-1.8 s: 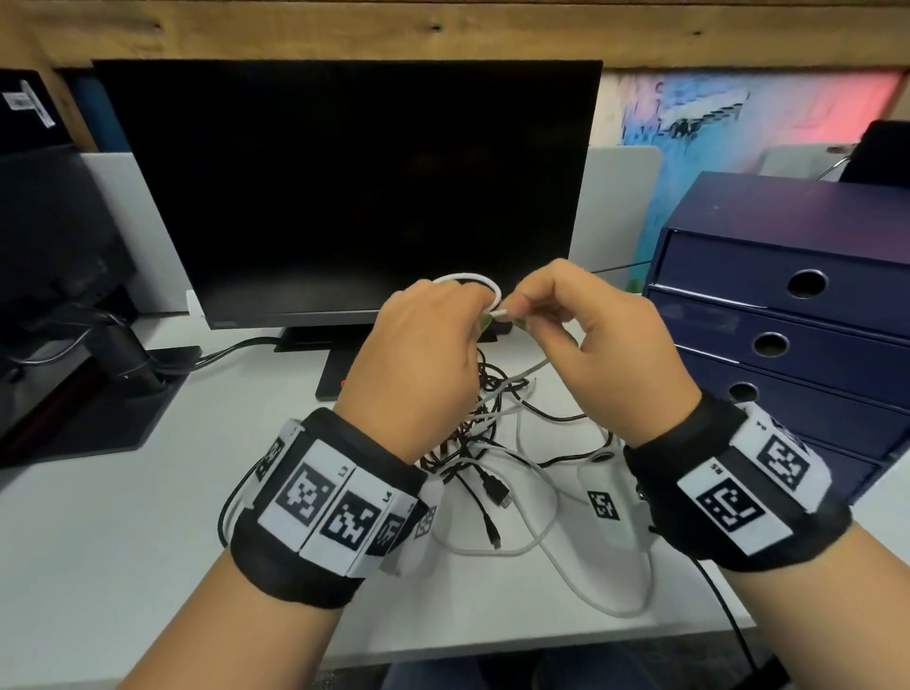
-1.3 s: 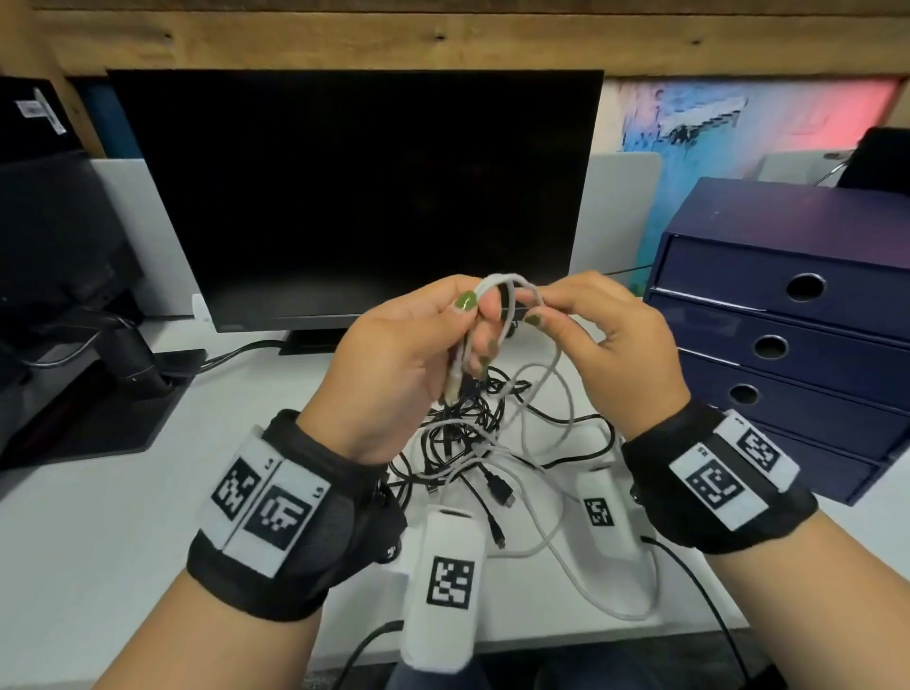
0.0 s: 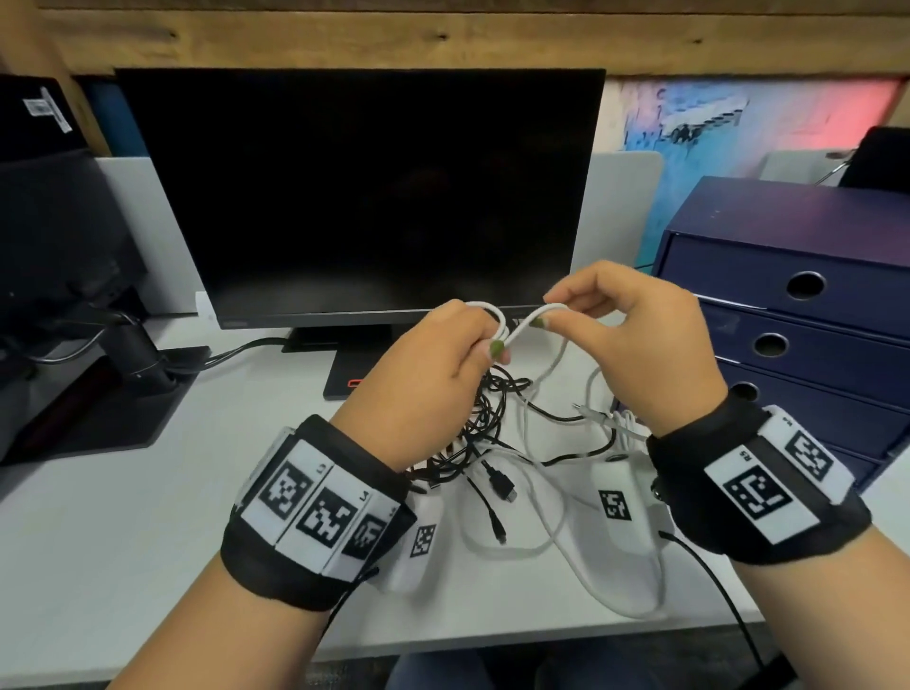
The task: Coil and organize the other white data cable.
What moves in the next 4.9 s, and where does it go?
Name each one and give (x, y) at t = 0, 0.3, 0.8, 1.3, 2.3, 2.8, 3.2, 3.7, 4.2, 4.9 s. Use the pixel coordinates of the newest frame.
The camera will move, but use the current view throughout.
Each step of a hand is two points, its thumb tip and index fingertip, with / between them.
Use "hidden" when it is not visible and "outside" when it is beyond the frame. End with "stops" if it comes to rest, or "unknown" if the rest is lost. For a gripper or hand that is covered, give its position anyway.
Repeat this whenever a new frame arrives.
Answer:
white data cable: (509, 333) (509, 313) (476, 316) (505, 327) (484, 315) (499, 329) (495, 373) (511, 345) (491, 316) (506, 349)
left hand: (491, 336)/(503, 355) (480, 311)/(512, 340) (463, 288)/(494, 290) (511, 339)/(513, 353) (474, 317)/(506, 310) (500, 355)/(505, 349) (496, 379)/(480, 395) (470, 321)/(496, 360) (438, 299)/(469, 323) (457, 319)/(487, 348)
right hand: (541, 309)/(544, 303) (531, 314)/(516, 303) (478, 390)/(474, 337) (494, 393)/(481, 386) (492, 394)/(477, 344) (492, 410)/(478, 412) (524, 366)/(509, 361) (544, 356)/(544, 281) (491, 391)/(506, 355) (537, 370)/(498, 336)

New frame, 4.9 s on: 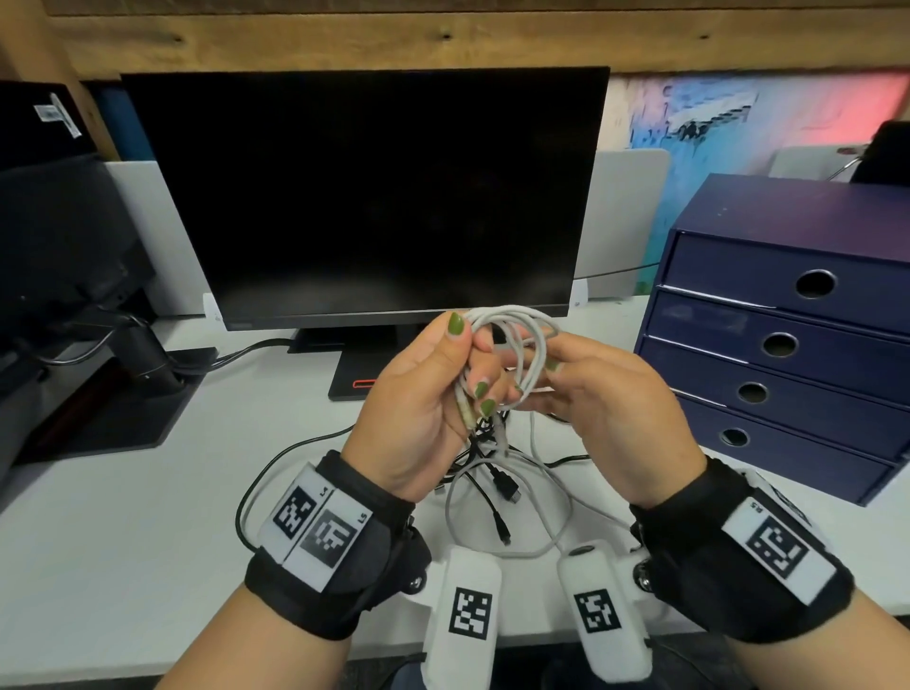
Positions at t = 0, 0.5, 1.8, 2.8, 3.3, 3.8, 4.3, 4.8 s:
white data cable: (509, 350) (506, 357) (521, 363) (484, 354) (444, 325) (474, 328) (496, 340) (510, 355)
left hand: (460, 319)/(489, 349) (475, 322)/(508, 350) (487, 330)/(501, 365) (445, 316)/(454, 343) (400, 285)/(419, 319) (440, 297)/(468, 308) (469, 320)/(497, 325) (477, 332)/(495, 332)
right hand: (541, 371)/(501, 336) (522, 355)/(502, 329) (525, 358)/(508, 326) (516, 388)/(522, 405) (508, 404)/(526, 429) (488, 397)/(500, 384) (502, 367)/(504, 354) (503, 387)/(499, 354)

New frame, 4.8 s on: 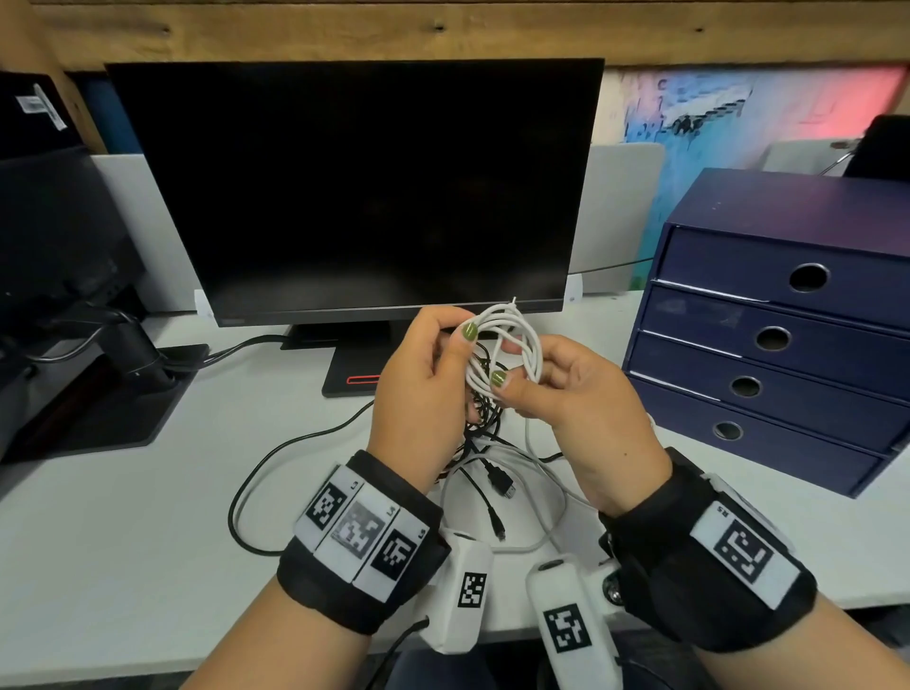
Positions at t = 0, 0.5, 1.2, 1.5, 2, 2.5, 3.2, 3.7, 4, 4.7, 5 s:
white data cable: (503, 350) (513, 351) (519, 361) (519, 364) (521, 372) (530, 370) (500, 363) (511, 365) (509, 356) (499, 371) (498, 373)
left hand: (470, 327)/(488, 327) (479, 344)/(501, 335) (509, 358)/(511, 357) (501, 357)/(504, 360) (500, 376)/(515, 378) (502, 385)/(518, 373) (456, 334)/(470, 329) (483, 354)/(491, 325) (482, 332)/(497, 308) (456, 341)/(461, 352) (454, 343)/(450, 361)
right hand: (497, 382)/(492, 349) (507, 374)/(497, 353) (523, 356)/(515, 354) (524, 345)/(514, 353) (534, 351)/(512, 362) (540, 350)/(522, 358) (510, 362)/(503, 363) (528, 349)/(512, 344) (518, 350)/(510, 346) (510, 365)/(503, 359) (510, 367)/(501, 358)

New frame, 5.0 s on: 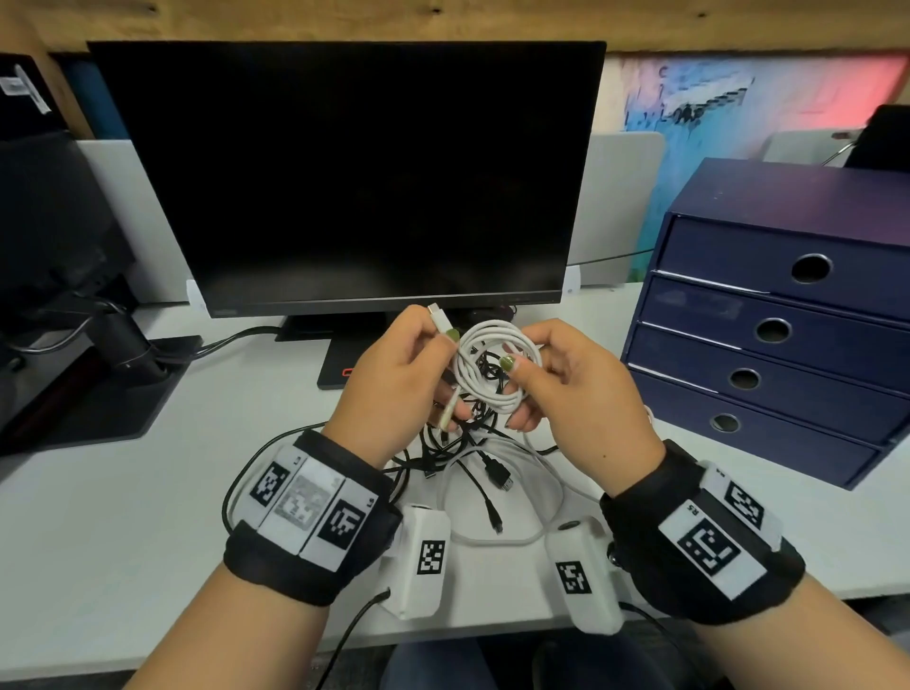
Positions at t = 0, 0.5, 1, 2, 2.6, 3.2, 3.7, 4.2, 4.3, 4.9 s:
white data cable: (496, 364) (504, 365) (510, 347) (491, 349) (488, 357) (500, 348) (498, 353) (525, 361) (541, 368) (652, 412)
left hand: (451, 334)/(447, 352) (437, 355)/(448, 350) (449, 342)/(456, 339) (441, 310)/(450, 317) (454, 328)/(462, 315) (473, 337)/(478, 303) (464, 327)/(477, 301) (486, 356)/(490, 320) (501, 363)/(506, 330) (565, 393)/(578, 379)
right hand: (509, 358)/(500, 349) (515, 365)/(509, 357) (471, 397)/(549, 280) (506, 372)/(498, 315) (500, 381)/(486, 326) (510, 369)/(504, 306) (534, 350)/(514, 310) (558, 344)/(536, 317) (571, 347)/(546, 325) (662, 414)/(654, 391)

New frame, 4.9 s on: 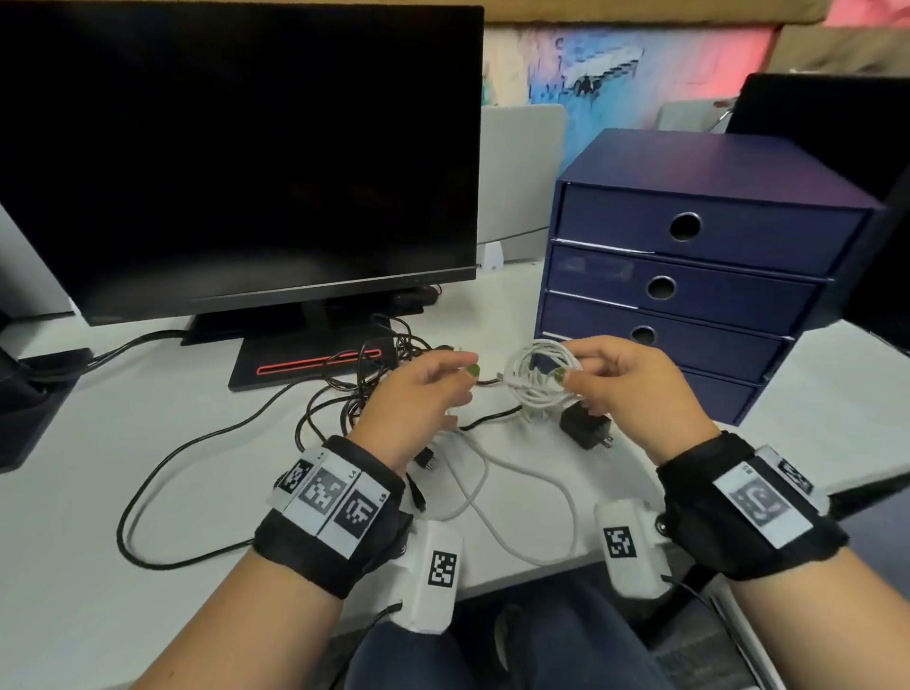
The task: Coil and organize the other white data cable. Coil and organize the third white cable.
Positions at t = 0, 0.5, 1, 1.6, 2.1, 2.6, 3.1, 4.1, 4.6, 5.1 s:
white data cable: (540, 374) (611, 376) (613, 407) (603, 399) (573, 407) stops
white data cable: (472, 501) (484, 516) (484, 520) (456, 505) (453, 503) (395, 405) (396, 311) (458, 330) (414, 346) (395, 304)
left hand: (468, 366)/(481, 350) (497, 456)/(504, 447) (489, 491)/(456, 501) (408, 430)/(426, 432) (366, 451)/(371, 445) (258, 296)/(261, 294) (208, 293)/(190, 246) (396, 370)/(423, 400) (365, 365)/(404, 377) (202, 295)/(228, 285)
right hand: (561, 376)/(552, 354) (621, 400)/(630, 393) (639, 409)/(631, 416) (622, 400)/(622, 412) (454, 475)/(453, 457) (424, 426)/(433, 441) (455, 354)/(446, 374) (485, 273)/(455, 289) (447, 325)/(401, 290) (477, 347)/(440, 303)

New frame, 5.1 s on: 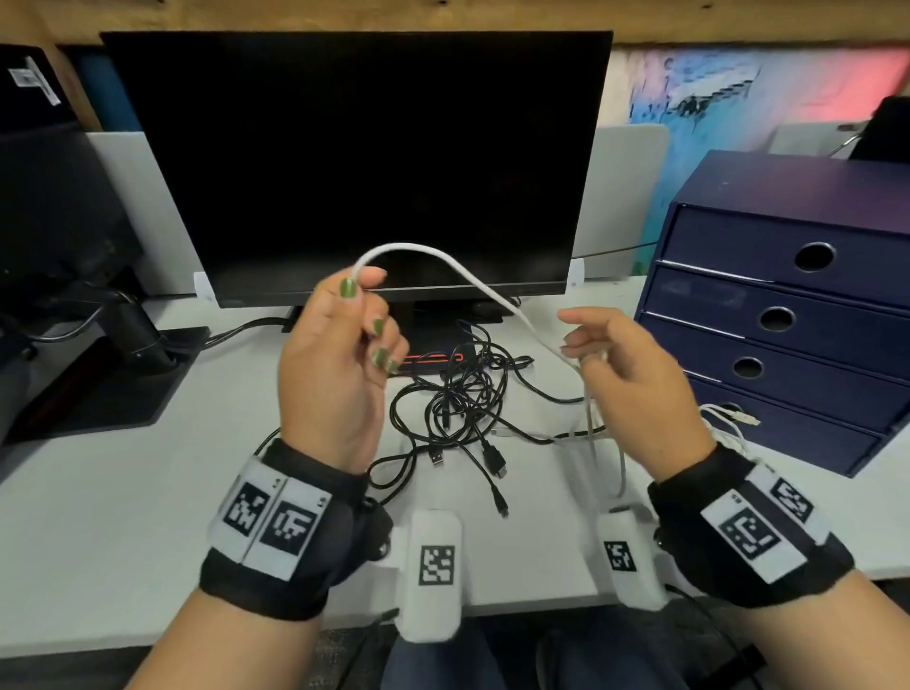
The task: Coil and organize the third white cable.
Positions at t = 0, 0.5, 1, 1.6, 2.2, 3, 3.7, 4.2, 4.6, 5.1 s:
white data cable: (519, 313) (569, 318) (511, 305) (473, 302) (554, 362) (475, 328) (480, 356) (475, 343) (457, 324) (504, 345)
left hand: (358, 290)/(384, 282) (203, 298)/(214, 279) (404, 307)/(426, 325) (480, 314)/(501, 291) (503, 369)/(534, 376) (352, 278)/(378, 272) (372, 299)/(403, 300) (445, 314)/(472, 323) (411, 284)/(440, 292) (422, 314)/(448, 327)
right hand: (587, 361)/(558, 315) (682, 341)/(664, 328) (554, 327)/(550, 271) (483, 412)/(464, 358) (530, 367)/(540, 354) (554, 373)/(520, 345) (567, 367)/(542, 360) (507, 386)/(490, 368) (510, 388)/(511, 308) (484, 371)/(487, 346)

